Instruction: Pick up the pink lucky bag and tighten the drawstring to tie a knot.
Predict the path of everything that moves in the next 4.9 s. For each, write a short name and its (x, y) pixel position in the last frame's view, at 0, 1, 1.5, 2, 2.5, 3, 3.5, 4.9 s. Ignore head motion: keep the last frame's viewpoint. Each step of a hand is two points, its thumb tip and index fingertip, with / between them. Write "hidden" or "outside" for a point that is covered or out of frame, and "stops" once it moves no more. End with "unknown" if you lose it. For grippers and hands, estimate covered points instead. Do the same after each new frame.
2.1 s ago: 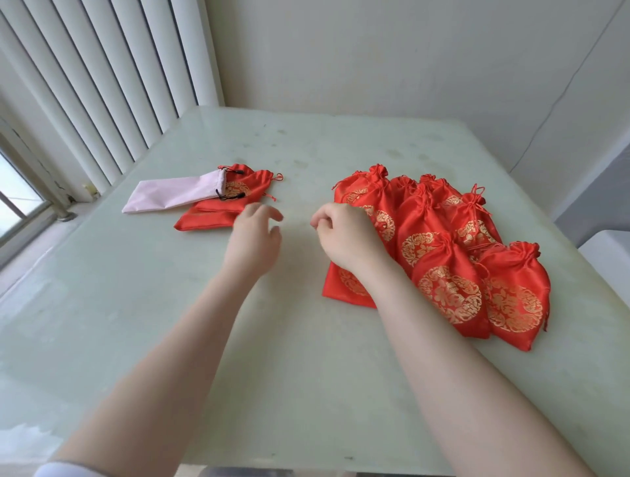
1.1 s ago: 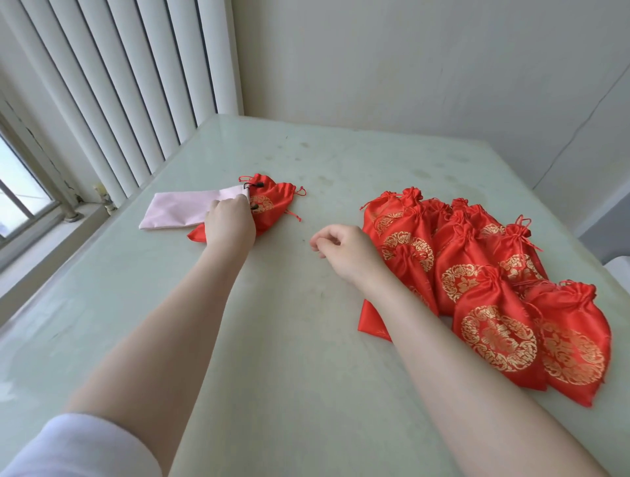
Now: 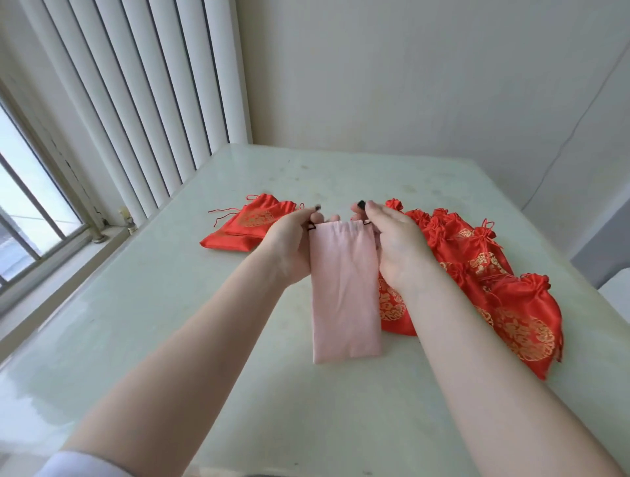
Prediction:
pink drawstring bag: (345, 290) (336, 287) (334, 240) (352, 241) (344, 240) (334, 245) (343, 240) (343, 247)
left hand: (318, 211)/(316, 220) (345, 236)/(354, 254) (352, 263)/(355, 268) (352, 277)/(345, 288) (353, 269)/(346, 294) (361, 275)/(352, 297) (365, 279)/(356, 296) (353, 266)/(356, 285)
right hand: (366, 203)/(357, 207) (323, 263)/(323, 269) (364, 239)/(349, 243) (386, 230)/(375, 236) (364, 244)/(361, 229) (357, 253)/(348, 248) (332, 267)/(332, 262) (351, 260)/(360, 290)

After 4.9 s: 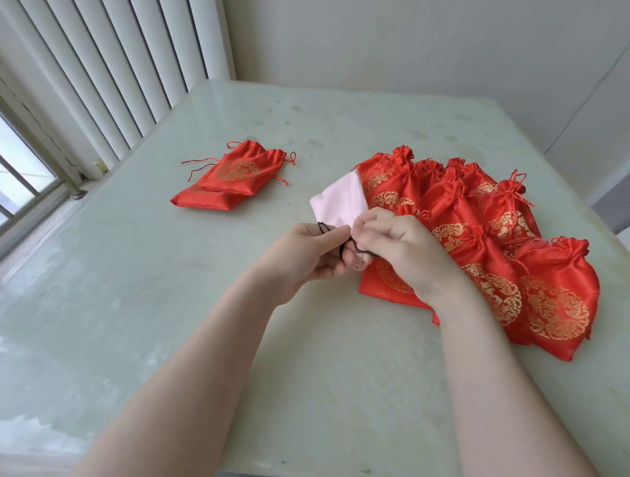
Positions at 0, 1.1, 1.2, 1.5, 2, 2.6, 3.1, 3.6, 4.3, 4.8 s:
pink drawstring bag: (342, 208) (351, 214) (352, 215) (348, 212) (346, 219) (344, 228) (338, 228) (332, 213) (337, 220) (325, 212)
left hand: (352, 229)/(356, 253) (336, 234)/(342, 232) (342, 234)/(345, 233) (339, 230)/(336, 232) (345, 228)/(336, 236) (348, 245)/(343, 251) (338, 232)/(334, 242) (295, 194)/(298, 203) (333, 198)/(351, 205) (358, 231)/(356, 244)
right hand: (351, 222)/(362, 260) (352, 238)/(347, 251) (352, 245)/(339, 245) (347, 245)/(335, 244) (350, 237)/(346, 236) (361, 239)/(356, 245) (374, 214)/(383, 229) (406, 193)/(411, 219) (327, 240)/(327, 249) (362, 216)/(347, 219)

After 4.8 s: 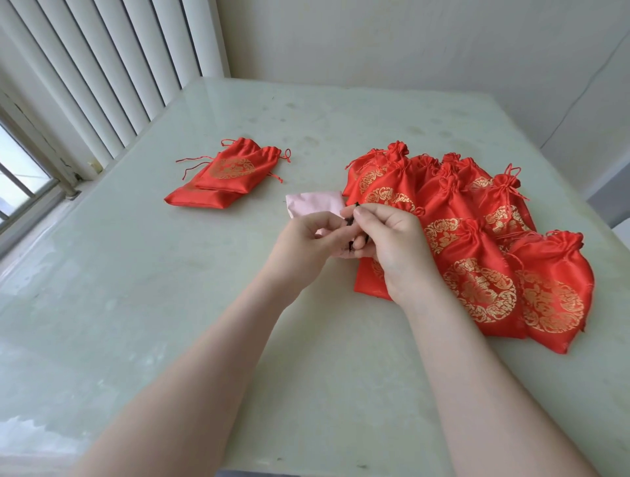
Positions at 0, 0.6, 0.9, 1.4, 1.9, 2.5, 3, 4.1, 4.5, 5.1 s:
pink drawstring bag: (319, 208) (326, 209) (325, 209) (334, 207) (335, 208) (335, 206) (345, 201) (350, 198) (346, 201) (361, 204)
left hand: (352, 228)/(351, 241) (339, 242)/(336, 260) (347, 239)/(334, 260) (333, 225)/(342, 241) (349, 229)/(353, 253) (340, 234)/(346, 241) (329, 229)/(328, 229) (323, 223)/(327, 226) (318, 216)/(318, 221) (341, 188)/(337, 196)
right hand: (356, 212)/(342, 216) (352, 209)/(348, 201) (339, 207)/(347, 171) (345, 231)/(345, 225) (344, 238)/(340, 221) (349, 233)/(342, 223) (344, 225)/(337, 230) (346, 221)/(349, 210) (358, 222)/(371, 218) (390, 195)/(387, 161)

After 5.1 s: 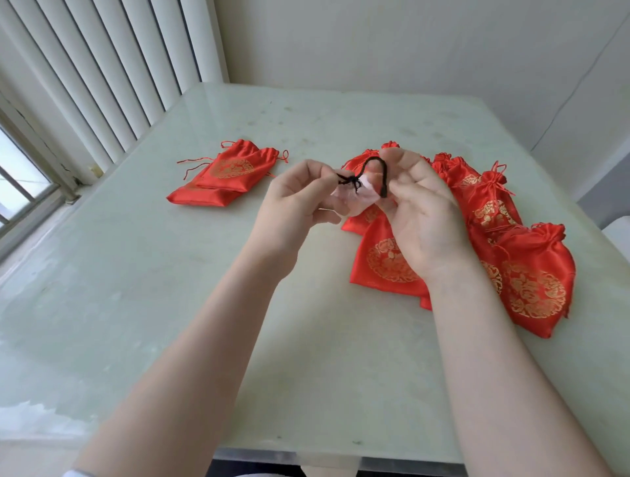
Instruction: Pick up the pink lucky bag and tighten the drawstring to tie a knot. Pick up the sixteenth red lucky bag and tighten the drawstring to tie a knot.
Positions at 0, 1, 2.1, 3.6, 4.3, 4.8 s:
pink drawstring bag: (354, 195) (389, 252) (376, 241) stops
red satin lucky bag with gold emblem: (234, 168) (234, 168) (251, 158) (305, 203) (304, 190) (313, 200)
left hand: (336, 182)/(332, 188) (357, 259)/(372, 249) (251, 172)/(250, 166) (303, 207)/(293, 221) (256, 189)/(265, 193) (238, 190)/(244, 197)
right hand: (382, 188)/(378, 156) (384, 236)/(406, 185) (299, 184)/(289, 185) (310, 227)/(297, 223) (376, 168)/(360, 178) (380, 177)/(373, 186)

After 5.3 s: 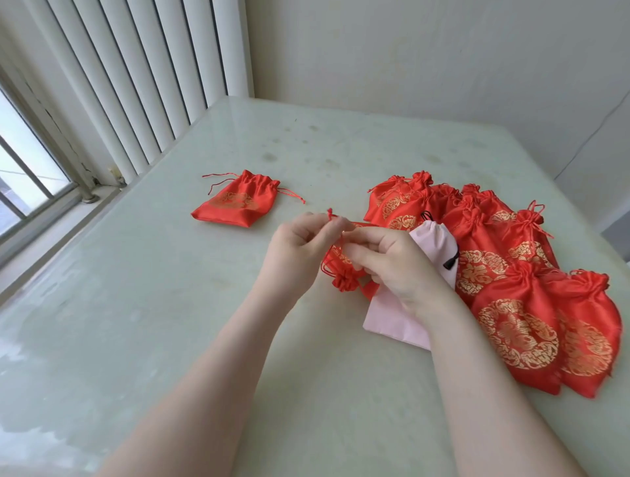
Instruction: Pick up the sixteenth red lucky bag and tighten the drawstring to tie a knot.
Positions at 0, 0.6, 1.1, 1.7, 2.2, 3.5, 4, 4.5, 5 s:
red satin lucky bag with gold emblem: (342, 264) (349, 248) (354, 255) (341, 265) (348, 258) (350, 253) (351, 261) (356, 264) (353, 260)
left hand: (341, 218)/(353, 235) (357, 255)/(349, 279) (349, 253)/(346, 270) (377, 282)/(359, 297) (352, 244)/(340, 276) (351, 255)/(350, 262) (346, 242)/(344, 238) (357, 251)/(357, 249) (349, 246)/(354, 242)
right hand: (343, 247)/(334, 241) (368, 217)/(368, 226) (415, 200)/(386, 231) (343, 225)/(326, 232) (371, 261)/(338, 249) (354, 251)/(355, 263) (350, 248)/(344, 255) (368, 245)/(367, 253) (365, 251)/(357, 243)

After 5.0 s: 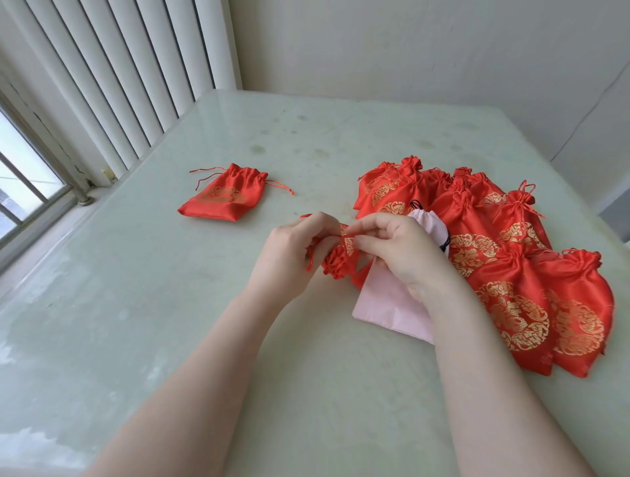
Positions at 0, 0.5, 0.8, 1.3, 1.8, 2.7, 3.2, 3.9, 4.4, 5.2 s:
red satin lucky bag with gold emblem: (340, 249) (313, 221) (324, 229) (326, 233) (322, 229) (313, 232) (325, 233) (328, 231) (329, 226) (339, 229)
left hand: (334, 234)/(340, 231) (327, 235)/(331, 230) (309, 226)/(310, 234) (315, 225)/(315, 244) (348, 244)/(341, 258) (348, 249)/(340, 272) (328, 231)/(330, 255) (330, 241)/(337, 251) (325, 232)/(322, 240) (335, 235)/(332, 238)
right hand: (353, 240)/(344, 232) (374, 207)/(381, 224) (381, 207)/(384, 225) (327, 247)/(324, 246) (340, 228)/(336, 235) (325, 221)/(315, 200) (343, 237)/(325, 233) (331, 242)/(324, 230) (335, 226)/(324, 225) (343, 239)/(348, 241)

